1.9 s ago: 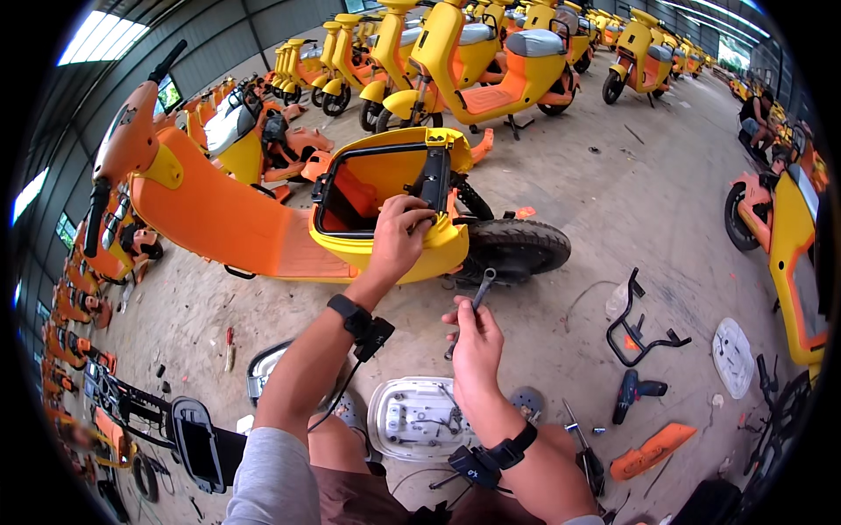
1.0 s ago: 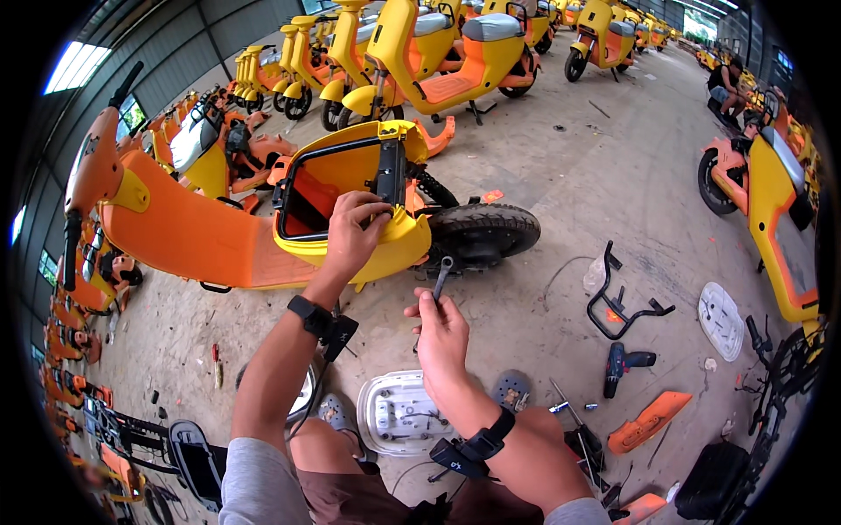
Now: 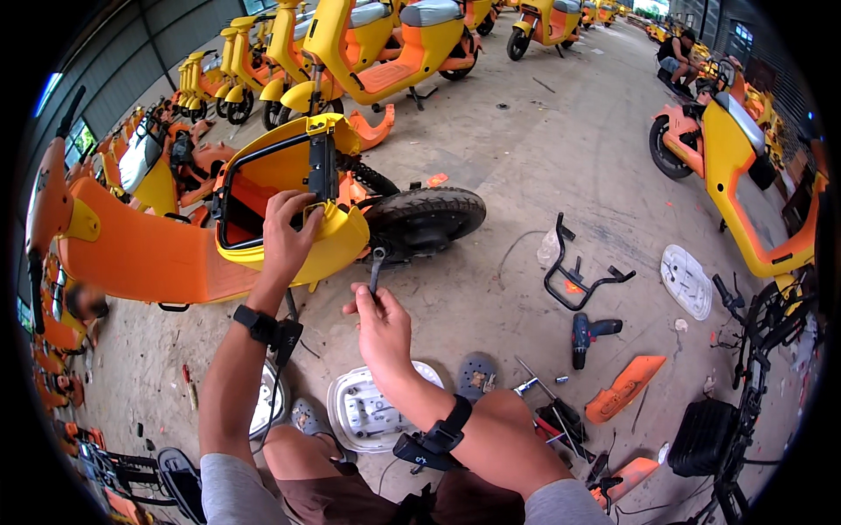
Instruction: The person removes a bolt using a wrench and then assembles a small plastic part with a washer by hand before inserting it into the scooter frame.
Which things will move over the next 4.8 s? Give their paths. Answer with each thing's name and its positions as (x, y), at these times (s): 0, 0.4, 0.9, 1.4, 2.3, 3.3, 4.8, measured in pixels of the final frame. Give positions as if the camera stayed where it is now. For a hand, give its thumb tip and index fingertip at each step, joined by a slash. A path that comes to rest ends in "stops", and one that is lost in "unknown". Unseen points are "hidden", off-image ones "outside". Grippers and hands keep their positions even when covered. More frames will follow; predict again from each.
metal ratchet wrench: (373, 280) (372, 280) (370, 279) (372, 281) (369, 282) (301, 452) (345, 403)
left hand: (315, 212)/(312, 200) (315, 213)/(314, 200) (314, 211)/(308, 207) (315, 210)/(310, 205) (301, 204)/(296, 207) (328, 460)/(331, 451) (302, 417)/(296, 401)
right hand: (363, 288)/(351, 291) (359, 289)/(350, 290) (360, 287)/(348, 292) (360, 289)/(351, 290) (358, 288)/(348, 290) (326, 442)/(315, 427) (347, 415)/(343, 397)

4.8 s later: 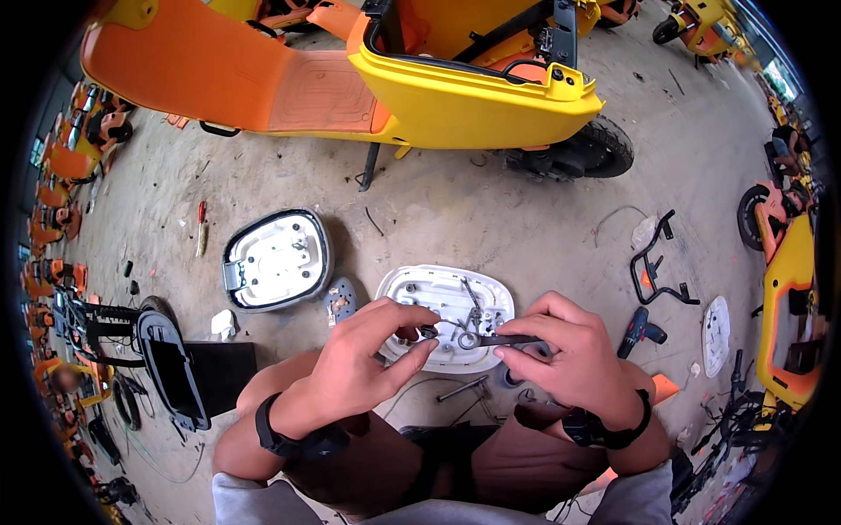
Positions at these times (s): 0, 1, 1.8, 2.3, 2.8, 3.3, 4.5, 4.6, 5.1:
metal ratchet wrench: (505, 340) (487, 342) (493, 360) (487, 355) (481, 332) (480, 351) (488, 359) (494, 371) (502, 375)
short dark bolt: (427, 332) (451, 337) (462, 333) (452, 327) (444, 334) (446, 346) (458, 314) (459, 315) (457, 328)
left hand: (430, 345)/(432, 320) (442, 348)/(457, 312) (458, 348)/(456, 316) (452, 346)/(454, 308) (455, 351)/(445, 318) (455, 369)/(446, 332) (452, 341)/(445, 299) (452, 341)/(445, 300) (458, 348)/(460, 314)
right hand: (503, 356)/(505, 331) (488, 345)/(469, 349) (493, 332)/(457, 368) (488, 324)/(452, 369) (493, 337)/(479, 337) (486, 354)/(474, 366) (480, 336)/(451, 337) (481, 336)/(452, 337) (478, 344)/(454, 326)

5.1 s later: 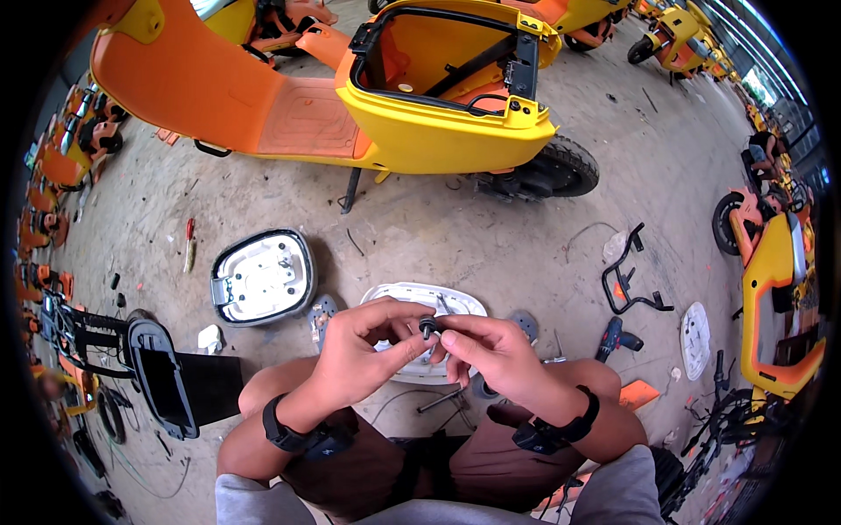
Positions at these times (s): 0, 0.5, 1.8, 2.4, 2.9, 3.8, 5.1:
metal ratchet wrench: (470, 367) (487, 363) hidden hidden hidden hidden hidden
short dark bolt: (428, 325) (433, 353) (440, 346) (437, 349) (434, 337) stops
small black plastic spacer: (427, 333) (430, 362) (433, 351) hidden hidden (424, 336) (426, 338)
left hand: (430, 342)/(431, 313) (422, 357)/(434, 335) (430, 356)/(443, 354) (425, 356)/(435, 357) (429, 350)/(425, 338) (426, 348)/(419, 336) (432, 351)/(427, 332)
right hand: (447, 339)/(427, 326) (440, 365)/(443, 326) (451, 355)/(446, 327) (448, 358)/(440, 336) (447, 348)/(438, 327) stops

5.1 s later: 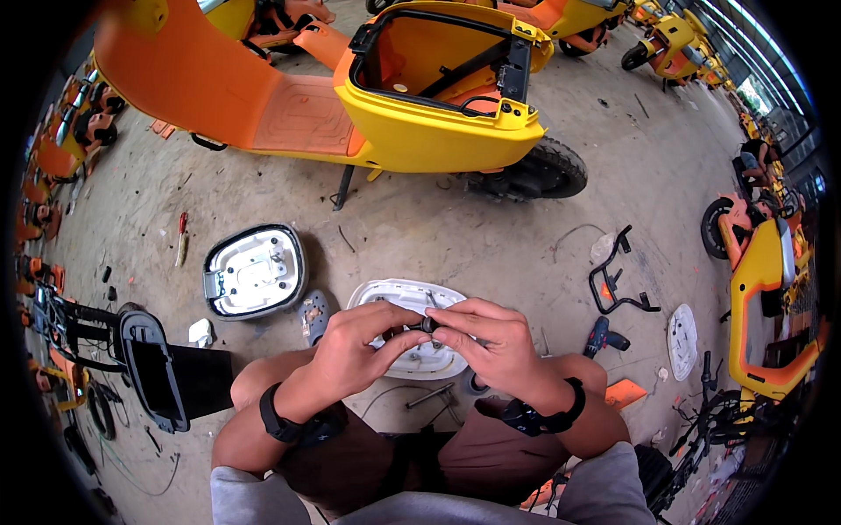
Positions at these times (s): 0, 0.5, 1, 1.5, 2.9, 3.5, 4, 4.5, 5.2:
short dark bolt: (428, 324) (427, 329) (429, 320) (455, 292) (430, 288) (459, 248) (468, 198) (514, 110) (505, 108)
left hand: (423, 339)/(419, 321) (425, 346)/(420, 328) (425, 336)/(414, 327) (422, 332)/(422, 320) (395, 353)/(386, 353) (421, 296)/(420, 301) (415, 251)/(408, 238) (427, 270)/(423, 263) (437, 282)/(432, 273)
right hand: (438, 337)/(432, 311) (440, 340)/(429, 313) (438, 331)/(431, 309) (459, 305)/(455, 284) (445, 303)/(447, 286) (468, 260)/(451, 249) (478, 215)/(466, 198) (521, 126)/(520, 113) (516, 142)/(518, 114)

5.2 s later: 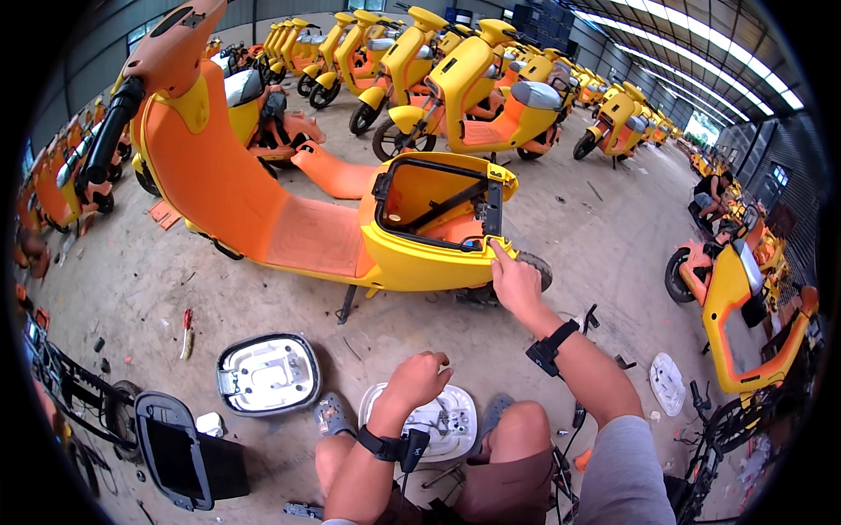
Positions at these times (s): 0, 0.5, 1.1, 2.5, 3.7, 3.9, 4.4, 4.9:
metal ratchet wrench: hidden hidden hidden (445, 318) (460, 256) (461, 266) (515, 255) (472, 241)
left hand: (450, 371)/(444, 366) (468, 371)/(462, 363) (473, 371)/(466, 361) (436, 332)/(444, 344) (471, 248)/(464, 269) (474, 254)/(466, 275) (513, 244)/(522, 250) (480, 243)/(474, 235)
right hand: (497, 263)/(497, 242) (496, 266)/(496, 241) (505, 259)/(499, 239) (452, 322)/(437, 326) (452, 334)/(439, 330) (467, 332)/(454, 326) (448, 334)/(438, 332) (434, 339)/(425, 334)

